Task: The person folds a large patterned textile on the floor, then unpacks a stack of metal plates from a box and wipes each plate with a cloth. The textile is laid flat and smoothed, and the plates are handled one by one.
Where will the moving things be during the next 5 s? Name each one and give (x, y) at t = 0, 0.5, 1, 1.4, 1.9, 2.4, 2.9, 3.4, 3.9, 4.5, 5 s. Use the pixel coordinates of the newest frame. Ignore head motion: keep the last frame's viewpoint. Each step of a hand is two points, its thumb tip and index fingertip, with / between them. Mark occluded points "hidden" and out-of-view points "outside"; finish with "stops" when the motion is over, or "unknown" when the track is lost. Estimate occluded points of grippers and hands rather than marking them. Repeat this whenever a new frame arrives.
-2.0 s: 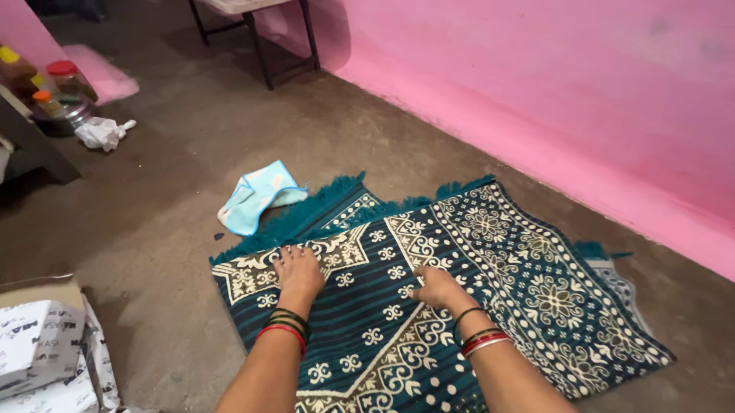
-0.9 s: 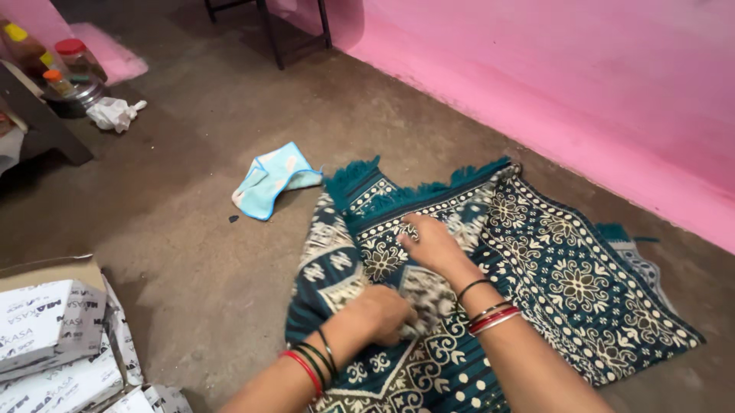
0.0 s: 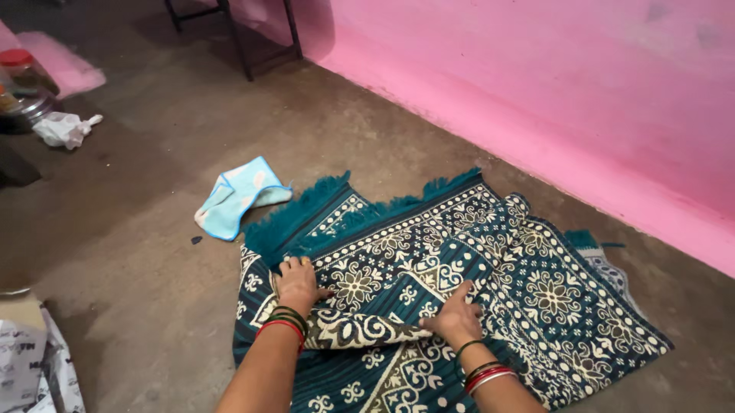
teal and cream patterned fringed textile: (436, 298) (427, 303) (436, 255) (417, 284) (417, 296) (436, 261) (478, 344) (488, 356) (464, 337) (477, 383) (470, 380)
left hand: (329, 295)/(302, 259) (318, 243)/(304, 240) (264, 161)/(258, 159) (339, 276)/(337, 277) (346, 272)/(343, 269) (306, 165)/(302, 154) (353, 231)/(375, 221) (428, 292)/(361, 215) (291, 253)/(301, 233) (471, 238)/(497, 288) (419, 230)/(426, 225)
right hand: (422, 321)/(473, 281) (459, 263)/(445, 241) (682, 253)/(667, 235) (525, 314)/(547, 303) (428, 396)/(452, 324) (632, 271)/(632, 252) (607, 309)/(618, 283) (465, 311)/(460, 283) (644, 233)/(640, 225) (534, 235)/(554, 213) (514, 303)/(511, 290)

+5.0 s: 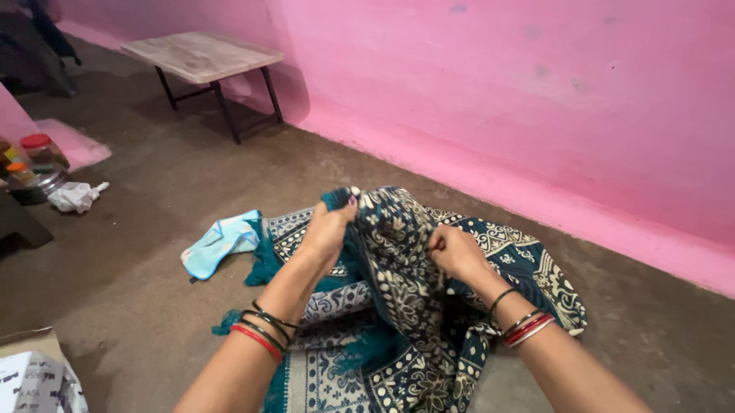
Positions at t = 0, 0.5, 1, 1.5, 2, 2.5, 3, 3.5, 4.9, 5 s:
teal and cream patterned fringed textile: (408, 304) (382, 287) (368, 289) (371, 289) (378, 294) (376, 292) (387, 288) (397, 303) (381, 294) (380, 297)
left hand: (357, 202)/(361, 200) (272, 156)/(273, 157) (222, 181)/(224, 177) (253, 181)/(244, 168) (289, 207)/(277, 166) (362, 208)/(337, 174) (332, 246)/(330, 203) (382, 293)/(395, 244) (349, 265)/(343, 250) (338, 297)/(338, 259)
right hand: (434, 254)/(433, 248) (441, 303)/(431, 278) (449, 323)/(440, 295) (448, 316)/(442, 300) (424, 308)/(419, 293) (377, 191)/(369, 185) (474, 167)/(465, 163) (512, 213)/(514, 207) (378, 281)/(382, 285) (384, 265)/(381, 274)

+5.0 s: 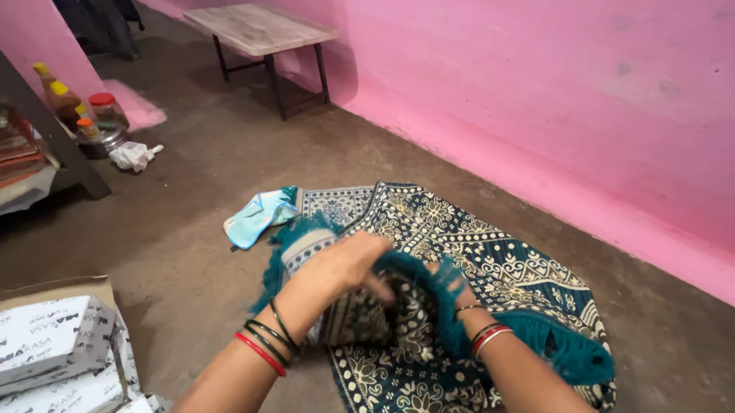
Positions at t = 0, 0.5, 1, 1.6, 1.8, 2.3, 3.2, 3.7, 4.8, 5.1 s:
teal and cream patterned fringed textile: (425, 298) (421, 290) (431, 305) (451, 306) (465, 295) (461, 303) (449, 301) (461, 300) (443, 302) (446, 301)
left hand: (390, 296)/(393, 256) (381, 254)/(403, 250) (389, 256)/(410, 250) (318, 192)/(335, 176) (335, 222)/(345, 200) (332, 225)/(348, 208) (330, 226)/(343, 205) (425, 219)/(434, 200) (449, 226)/(453, 211) (460, 246)/(459, 237)
right hand: (428, 263)/(423, 271) (509, 192)/(506, 205) (526, 227)/(527, 236) (620, 313)/(613, 311) outside (712, 261)/(718, 239) (686, 281)/(683, 260) (530, 244)/(549, 201) (473, 226)/(477, 222) (476, 245)/(474, 237)

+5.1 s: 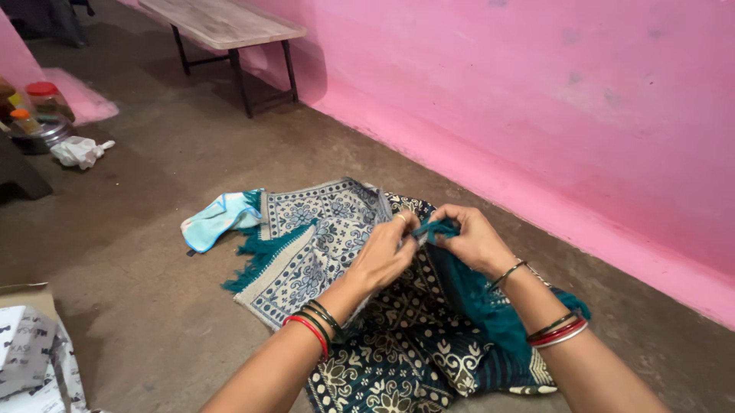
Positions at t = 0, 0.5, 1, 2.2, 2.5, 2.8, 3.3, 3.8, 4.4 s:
teal and cream patterned fringed textile: (402, 293) (434, 300) (435, 306) (449, 337) (439, 324) (439, 320) (449, 287) (405, 276) (379, 293)
left hand: (414, 240)/(413, 231) (440, 254)/(428, 239) (423, 244)/(424, 238) (500, 269)/(505, 266) (427, 242)/(430, 233) (415, 330)/(405, 263) (353, 212)/(358, 192) (338, 237)/(326, 196) (584, 312)/(583, 274)
right hand: (429, 239)/(427, 232) (581, 260)/(553, 247) (619, 297)/(615, 282) (490, 292)/(491, 242) (515, 261)/(500, 238) (513, 261)/(499, 241) (640, 256)/(638, 234) (723, 268)/outside (665, 242)/(655, 226)

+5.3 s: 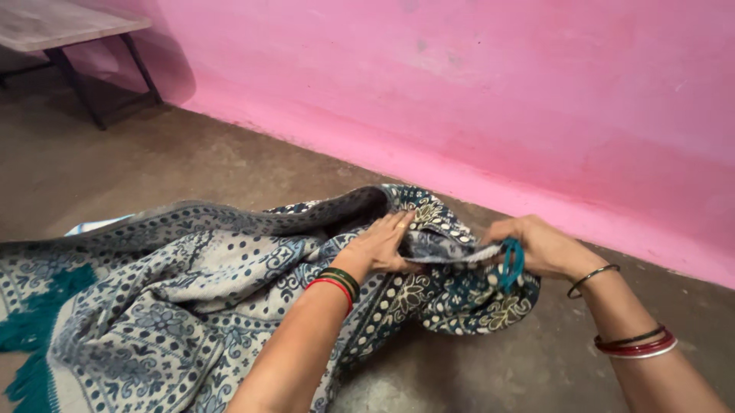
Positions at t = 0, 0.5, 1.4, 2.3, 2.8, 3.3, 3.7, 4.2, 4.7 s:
teal and cream patterned fringed textile: (281, 293) (299, 285) (300, 281) (285, 265) (316, 240) (307, 259) (294, 267) (314, 255) (316, 252)
left hand: (422, 271)/(410, 204) (416, 242)/(391, 199) (430, 311)/(393, 284) (323, 245)/(336, 234) (254, 141)/(265, 134) (318, 184)/(313, 177) (373, 224)/(377, 220) (231, 249)/(234, 233) (263, 215)/(273, 204)
right hand: (489, 262)/(481, 250) (564, 213)/(550, 197) (543, 197)/(536, 181) (545, 197)/(542, 181) (556, 184)/(538, 166) (509, 199)/(496, 161) (412, 228)/(390, 205) (470, 191)/(457, 169) (507, 178)/(510, 170)

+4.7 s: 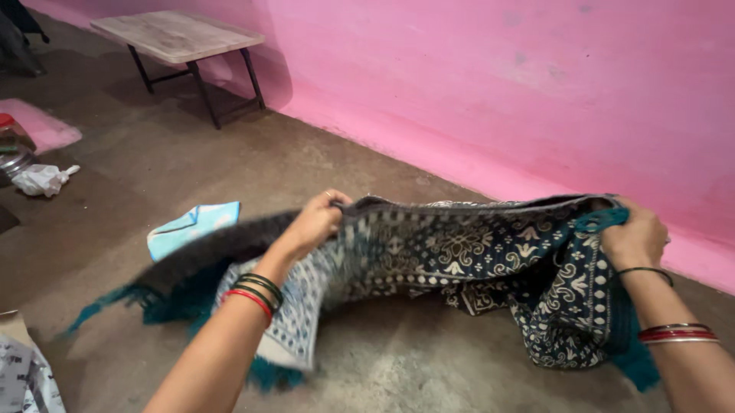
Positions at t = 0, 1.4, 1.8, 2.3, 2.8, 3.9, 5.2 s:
teal and cream patterned fringed textile: (385, 258) (405, 269) (392, 259) (401, 281) (396, 280) (384, 267) (430, 296)
left hand: (341, 217)/(351, 207) (357, 242)/(363, 234) (322, 195)/(328, 195) (429, 302)/(412, 289) (526, 291)/(520, 248) (332, 221)/(329, 216) (409, 232)/(406, 216)
right hand: (600, 208)/(604, 199) (581, 217)/(577, 209) (573, 215)/(583, 217) (584, 221)/(583, 212) (579, 226)/(578, 216) (584, 225)/(582, 220) (463, 224)/(449, 207)

